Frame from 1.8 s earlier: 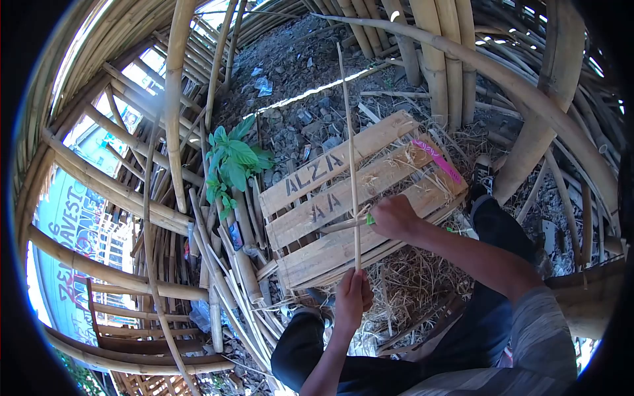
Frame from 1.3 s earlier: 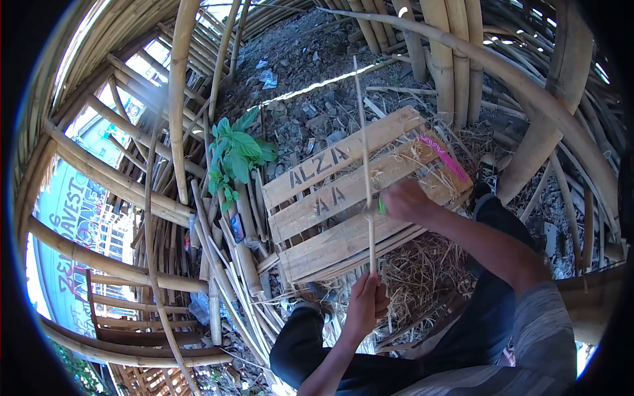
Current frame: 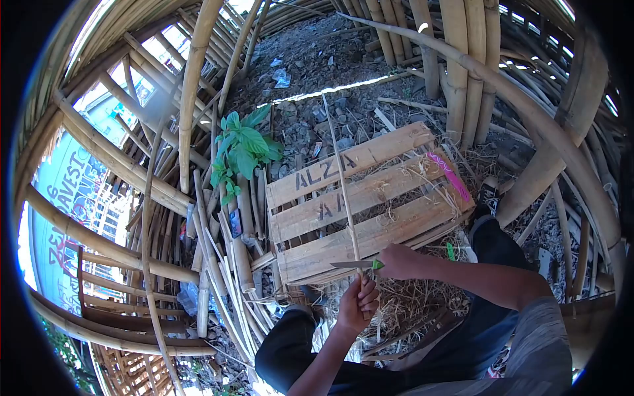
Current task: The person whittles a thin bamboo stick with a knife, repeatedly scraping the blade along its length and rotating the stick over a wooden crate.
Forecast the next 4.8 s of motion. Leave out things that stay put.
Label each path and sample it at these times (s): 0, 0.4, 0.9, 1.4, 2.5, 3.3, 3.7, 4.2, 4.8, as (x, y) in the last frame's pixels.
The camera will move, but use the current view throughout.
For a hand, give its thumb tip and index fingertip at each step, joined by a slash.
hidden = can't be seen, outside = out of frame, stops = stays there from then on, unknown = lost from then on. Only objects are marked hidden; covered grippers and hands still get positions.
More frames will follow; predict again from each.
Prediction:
thin bamboo stick: (346, 196) (347, 202) (359, 204) (344, 206) (348, 205) (359, 202) (365, 204) (353, 205) (364, 202)
green-handled knife: (371, 264) (369, 253) (376, 235) (362, 284) (366, 268) (365, 270) (373, 253) (360, 267) (377, 248)
left hand: (356, 275)/(364, 283) (364, 289)/(370, 298) (370, 302)/(374, 313) (367, 300)/(369, 311) (368, 299)/(368, 308) (359, 294)/(362, 308) (363, 297)/(363, 313) (355, 293)/(355, 309) (365, 293)/(364, 308)
right hand: (378, 274)/(387, 267) (376, 262)/(384, 258) (385, 241)/(392, 239) (374, 270)/(382, 267) (379, 269)/(385, 266) (377, 269)/(384, 264) (379, 254)/(386, 251) (373, 259)/(380, 257) (387, 255)/(393, 251)

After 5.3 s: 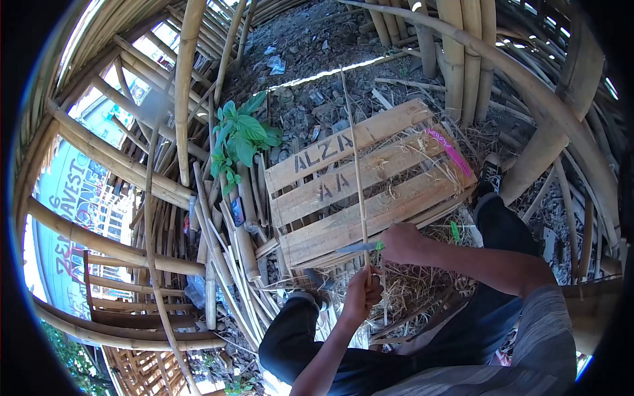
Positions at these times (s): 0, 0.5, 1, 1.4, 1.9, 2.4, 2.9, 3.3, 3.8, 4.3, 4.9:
green-handled knife: (374, 246) (370, 249) (373, 259) (380, 238) (375, 256) (375, 237) (378, 220) (374, 232) (371, 233) (380, 213) (370, 234)
left hand: (366, 268)/(376, 276) (367, 267)/(369, 281) (371, 278)/(371, 292) (376, 282)/(375, 295) (372, 280)/(370, 293) (372, 279)/(370, 293) (376, 284)/(375, 297) (367, 277)/(367, 295) (368, 273)/(373, 288) (362, 274)/(361, 291) (370, 275)/(371, 291)
right hand: (388, 252)/(392, 246) (383, 255)/(389, 249) (385, 254)/(393, 249) (392, 239)/(399, 236) (388, 252)/(395, 246) (386, 244)/(393, 240) (388, 232)/(395, 230) (386, 238)/(392, 233) (382, 238)/(389, 236) (381, 233)/(391, 230) (384, 238)/(390, 233)

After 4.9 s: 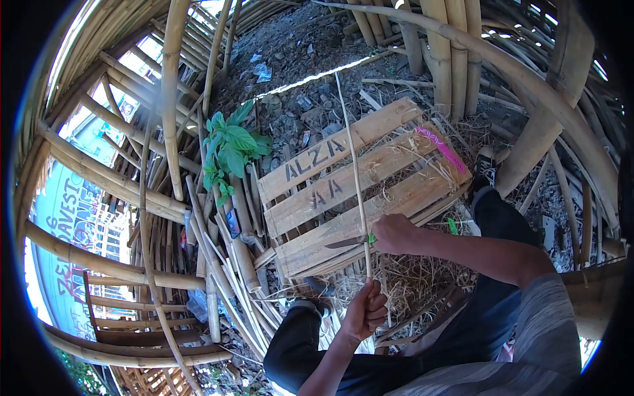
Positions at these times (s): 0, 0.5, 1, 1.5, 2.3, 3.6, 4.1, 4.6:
thin bamboo stick: (358, 188) (354, 187) (347, 191) (345, 188) (344, 189) (347, 190) (343, 192) (356, 194)
green-handled knife: (367, 239) (370, 249) (364, 243) (366, 251) (362, 271) (367, 237) (364, 260) (383, 176)
right hand: (381, 242)/(387, 236) (384, 249)/(389, 243) (380, 248)/(385, 242) (379, 254)/(384, 245) (370, 272)/(365, 260) (377, 252)/(385, 247) (380, 253)/(386, 250) (392, 181)/(395, 178)

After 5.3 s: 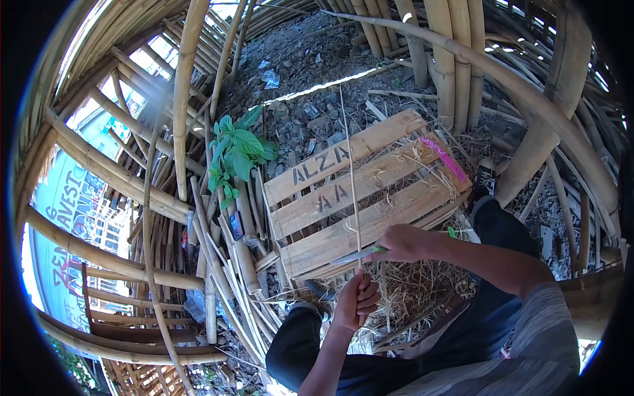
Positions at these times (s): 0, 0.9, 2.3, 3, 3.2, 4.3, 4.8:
thin bamboo stick: (355, 196) (365, 190) (363, 187) (358, 190) (360, 191) (348, 193) (333, 196)
green-handled knife: (372, 251) (369, 236) (378, 251) (373, 254) (371, 238) (368, 208) (374, 252)
left hand: (358, 271)/(360, 290) (368, 278)/(368, 293) (368, 275)/(372, 288) (373, 279)/(376, 294) (375, 280)/(379, 296) (360, 278)/(363, 292) (366, 274)/(371, 288)
right hand: (371, 259)/(397, 252) (373, 243)/(390, 231) (390, 254)/(398, 249) (386, 253)/(392, 250) (384, 246)/(391, 242) (374, 211)/(379, 205) (374, 260)/(389, 253)

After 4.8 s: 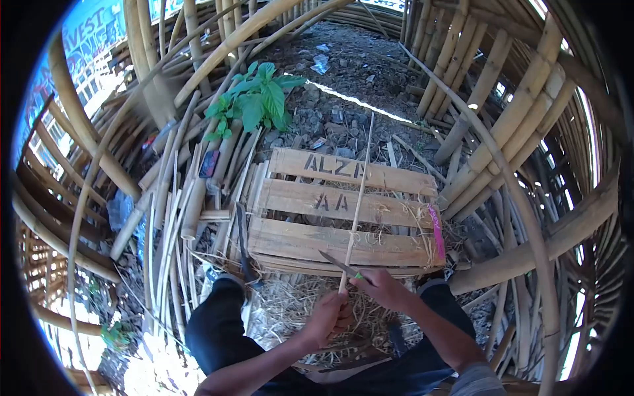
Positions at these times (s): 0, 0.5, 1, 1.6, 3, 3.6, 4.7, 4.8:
thin bamboo stick: (359, 206) (343, 206) (352, 210) (362, 214) (355, 201) (388, 215) (382, 208) (384, 207)
green-handled knife: (355, 274) (352, 275) (360, 252) (365, 255) (347, 253) (368, 259) (357, 263) (363, 253)
left hand: (345, 291)/(344, 305) (344, 292)/(340, 302) (340, 294)/(339, 306) (345, 292)/(340, 305) (336, 283)/(330, 296) (348, 297)/(343, 312) (349, 288)/(349, 306) (349, 290)/(349, 308)
right hand: (354, 281)/(364, 281) (348, 278)/(356, 289) (354, 263)/(368, 268) (364, 260)/(377, 272) (346, 258)/(362, 265) (366, 275)/(381, 277) (362, 272)/(368, 273) (367, 264)/(373, 263)

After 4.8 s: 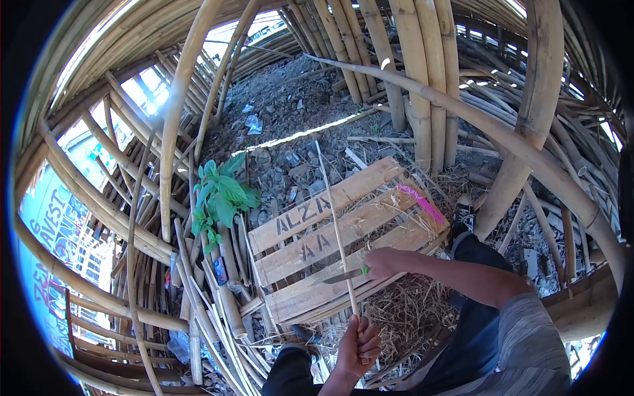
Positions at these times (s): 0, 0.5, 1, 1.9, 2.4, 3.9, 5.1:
thin bamboo stick: (338, 234) (333, 232) (335, 235) (338, 238) (336, 235) (331, 238) (350, 224)
green-handled knife: (360, 272) (358, 271) (356, 271) (379, 253) (359, 270) (348, 302) (351, 273)
left hand: (354, 316)/(360, 330) (351, 313)/(359, 324) (353, 301)/(366, 295) (351, 294)/(358, 295) (351, 292)/(359, 296) (351, 315)/(355, 325) (360, 313)/(354, 322)
right hand: (368, 280)/(376, 274) (363, 286)/(370, 275) (363, 281)/(369, 270) (385, 263)/(392, 250) (362, 278)/(378, 269) (349, 296)/(369, 294) (358, 280)/(364, 271)

